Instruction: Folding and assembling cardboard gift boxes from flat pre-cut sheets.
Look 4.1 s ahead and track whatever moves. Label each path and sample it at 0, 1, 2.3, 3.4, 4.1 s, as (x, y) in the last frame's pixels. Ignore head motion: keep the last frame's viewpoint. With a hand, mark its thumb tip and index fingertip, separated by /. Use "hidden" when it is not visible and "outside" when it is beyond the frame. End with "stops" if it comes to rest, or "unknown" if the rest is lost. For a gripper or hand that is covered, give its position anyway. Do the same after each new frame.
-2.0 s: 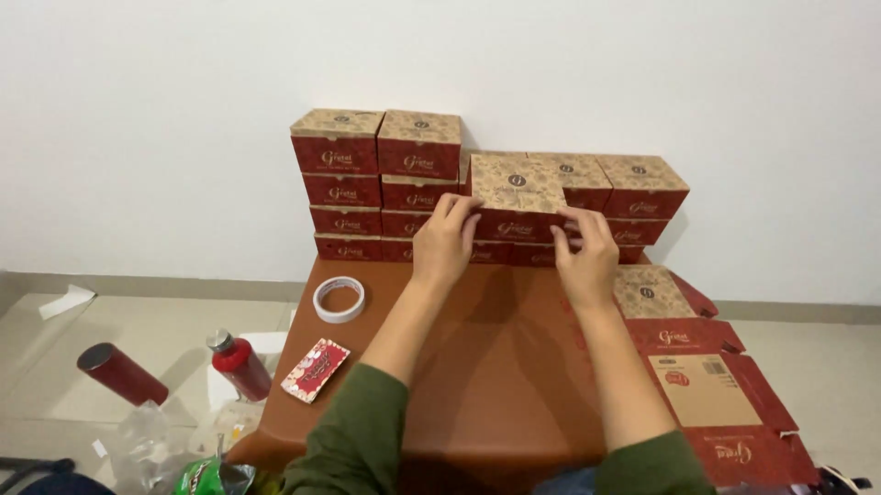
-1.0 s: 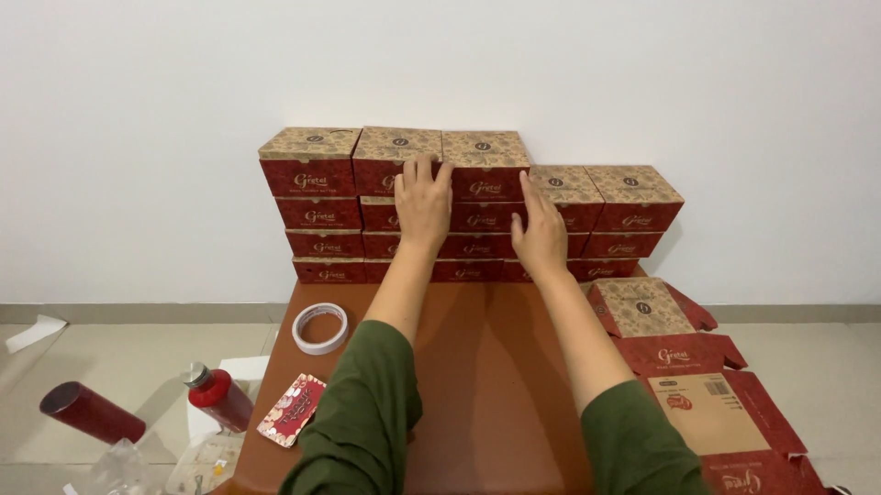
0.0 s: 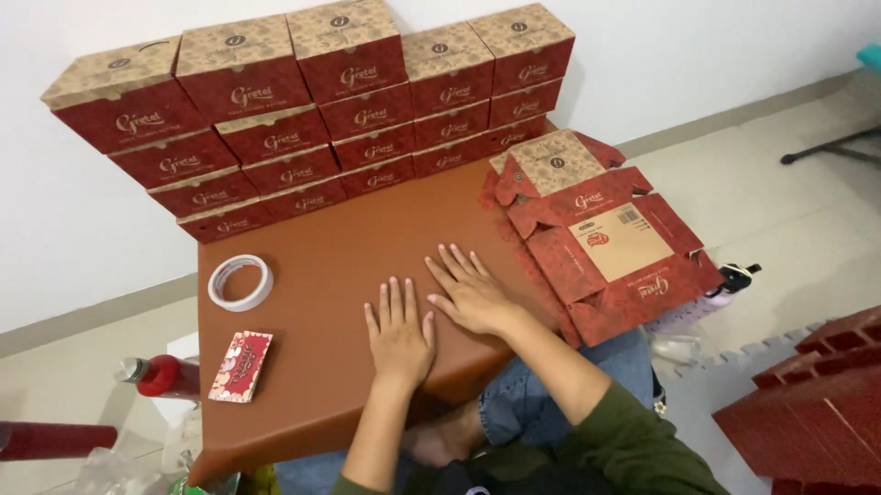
red and tan pre-cut cardboard box sheet: (606, 231) (608, 222) (530, 166) (402, 271) (403, 273)
left hand: (431, 314)/(411, 283) (574, 293)/(552, 248) (563, 326)/(522, 262) (367, 350)/(363, 339) (353, 352)/(356, 336)
right hand: (432, 299)/(429, 263) (603, 334)/(598, 302) (655, 201)/(666, 188) (463, 314)/(461, 288) (438, 349)/(440, 300)

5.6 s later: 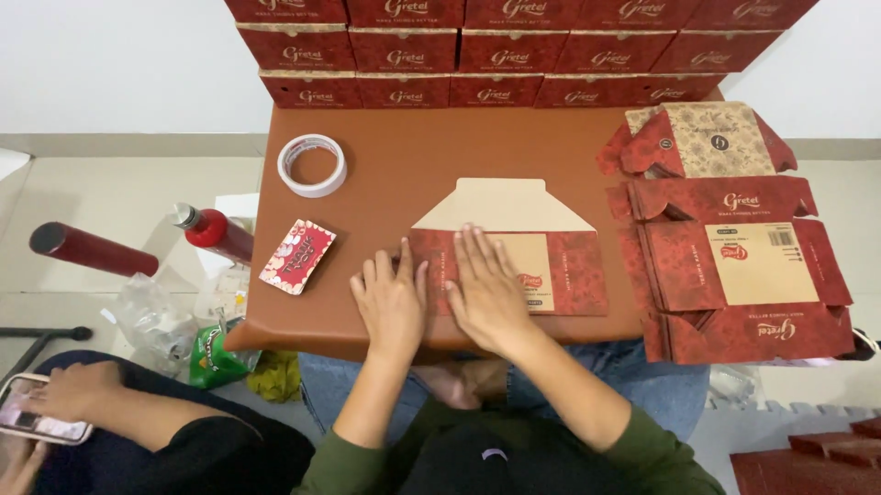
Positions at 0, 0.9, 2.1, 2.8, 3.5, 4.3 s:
red and tan pre-cut cardboard box sheet: (507, 254) (486, 255) (480, 257) (510, 262) (460, 260) (457, 250)
left hand: (429, 264)/(409, 245) (440, 256)/(429, 225) (491, 287)/(489, 243) (425, 308)/(428, 263) (433, 309)/(421, 267) (447, 323)/(446, 289)
right hand: (450, 283)/(457, 237) (521, 334)/(523, 299) (526, 289)/(542, 255) (635, 250)/(629, 234) (464, 251)/(475, 207) (553, 221)/(554, 217)

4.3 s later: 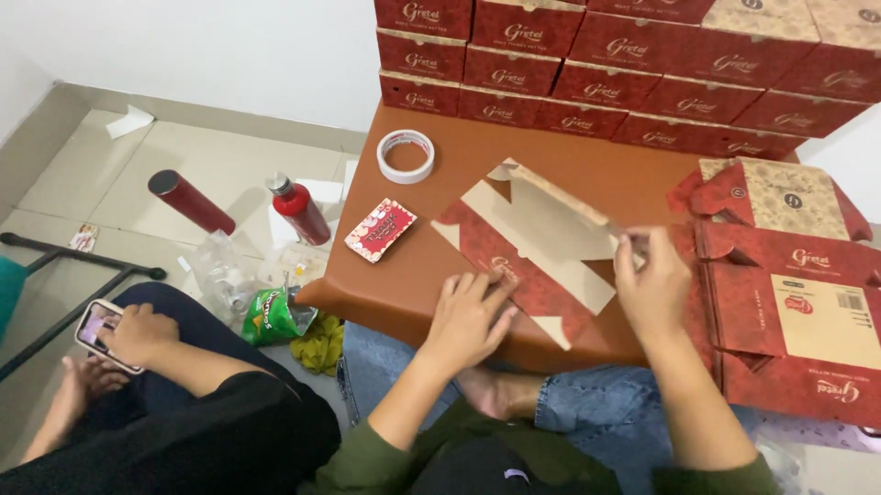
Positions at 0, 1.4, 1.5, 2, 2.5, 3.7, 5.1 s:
red and tan pre-cut cardboard box sheet: (530, 252) (577, 226) (578, 228) (574, 227) (570, 226) (568, 218) (564, 218)
left hand: (512, 315)/(514, 286) (526, 315)/(532, 316) (529, 316)/(533, 319) (494, 314)/(506, 308) (538, 311)/(531, 308) (535, 306)/(532, 280) (537, 219)/(541, 189)
right hand: (624, 240)/(627, 236) (621, 342)/(602, 314) (615, 345)/(594, 313) (605, 319)/(598, 297) (596, 321)/(615, 300) (597, 260)/(590, 233) (594, 215)/(594, 185)

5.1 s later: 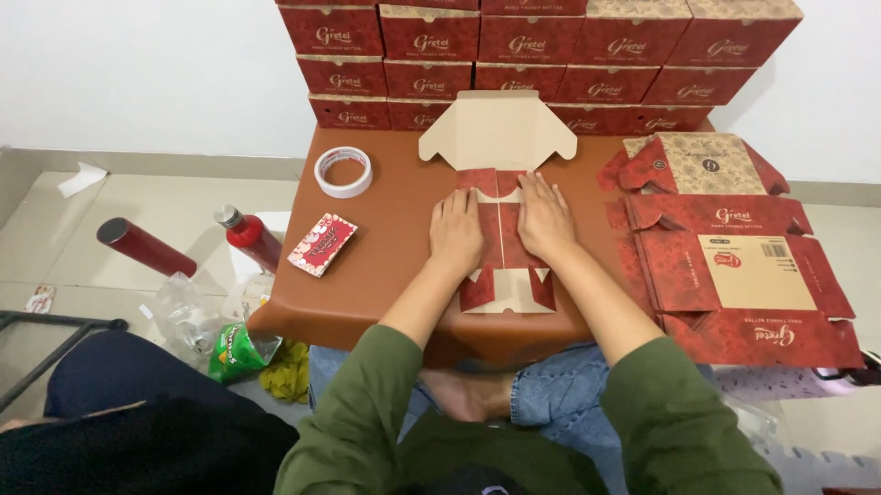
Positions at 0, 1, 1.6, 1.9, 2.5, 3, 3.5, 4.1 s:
red and tan pre-cut cardboard box sheet: (500, 213) (501, 264) (507, 255) (509, 251) (511, 251) (509, 259) (497, 255) (486, 264)
left hand: (475, 217)/(475, 189) (481, 241)/(465, 223) (476, 232)/(476, 209) (464, 188)/(471, 167) (432, 231)/(412, 205) (467, 269)/(466, 218) (528, 283)/(532, 278) (535, 298)/(536, 293)
right hand: (526, 206)/(523, 178) (527, 247)/(537, 219) (517, 194)/(522, 176) (515, 197)/(518, 175) (639, 225)/(627, 191) (633, 317)/(633, 305) (598, 292)/(592, 289) (576, 303)/(573, 303)

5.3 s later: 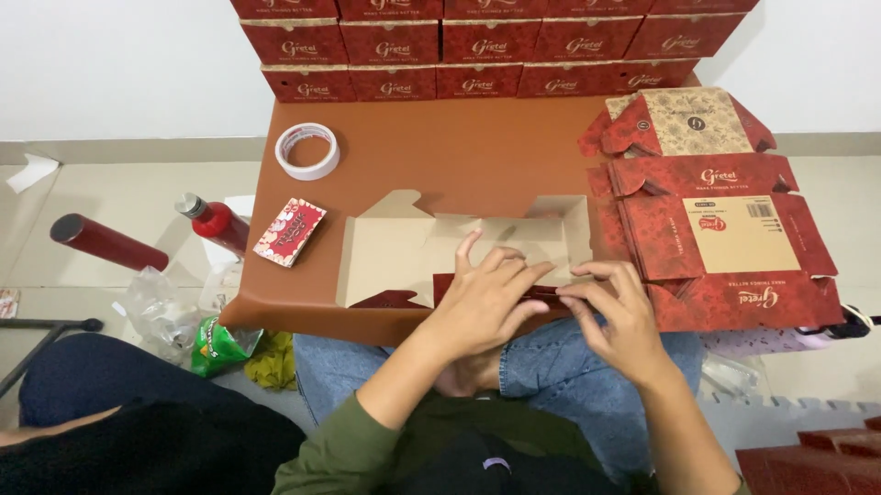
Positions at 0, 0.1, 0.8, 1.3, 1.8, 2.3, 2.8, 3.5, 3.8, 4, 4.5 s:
red and tan pre-cut cardboard box sheet: (465, 254) (464, 254) (489, 211) (482, 218) (492, 214) (492, 215) (485, 213) (478, 212) (489, 218) (491, 220) (496, 220)
left hand: (546, 304)/(549, 266) (545, 292)/(551, 285) (489, 326)/(487, 285) (453, 306)/(450, 302) (468, 284)/(468, 284) (468, 280)/(466, 269) (469, 283)/(463, 279) (487, 296)/(480, 282) (437, 282)/(427, 246) (461, 296)/(469, 265) (438, 219)/(444, 216)
right hand: (566, 295)/(562, 290) (595, 272)/(572, 264) (524, 325)/(514, 318) (489, 260)/(492, 262) (489, 264)/(494, 269) (511, 254)/(505, 240) (528, 257)/(524, 260) (505, 265)/(486, 271) (564, 242)/(540, 238) (531, 271)/(526, 247) (505, 288)/(498, 277)

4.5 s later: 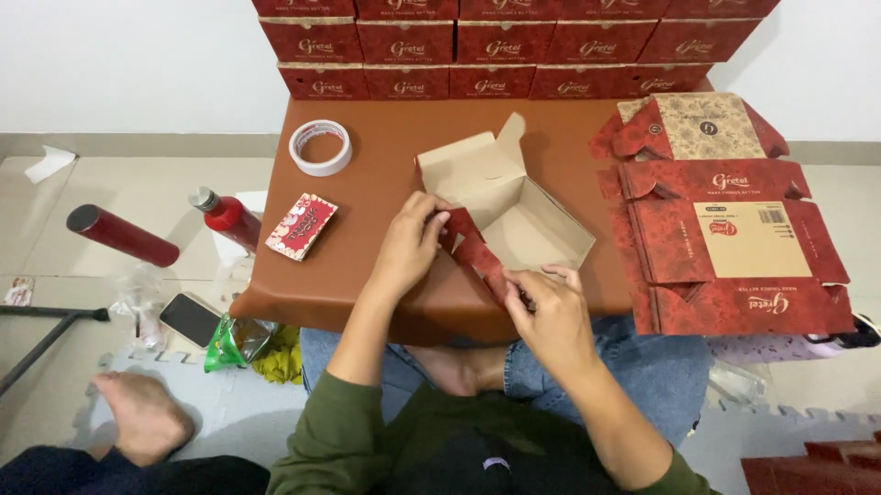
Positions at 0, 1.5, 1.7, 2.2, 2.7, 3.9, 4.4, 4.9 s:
red and tan pre-cut cardboard box sheet: (504, 220) (502, 220) (503, 222) (501, 225) (507, 223) (504, 225) (512, 231) (513, 246)
red floral greeting card: hidden (298, 221) (304, 224) (298, 224) (494, 241) (492, 257) stops
left hand: (446, 218)/(452, 215) (329, 230)/(307, 204) (323, 238)/(310, 230) (301, 239)/(302, 234) (480, 245)/(492, 242) (438, 155)/(426, 112) (443, 224)/(433, 178) (439, 242)/(435, 199)
right hand: (511, 288)/(504, 277) (511, 308)/(510, 277) (504, 306)/(504, 287) (481, 306)/(475, 295) (525, 245)/(521, 246) (565, 155)/(580, 120) (586, 224)/(603, 181) (571, 237)/(584, 200)

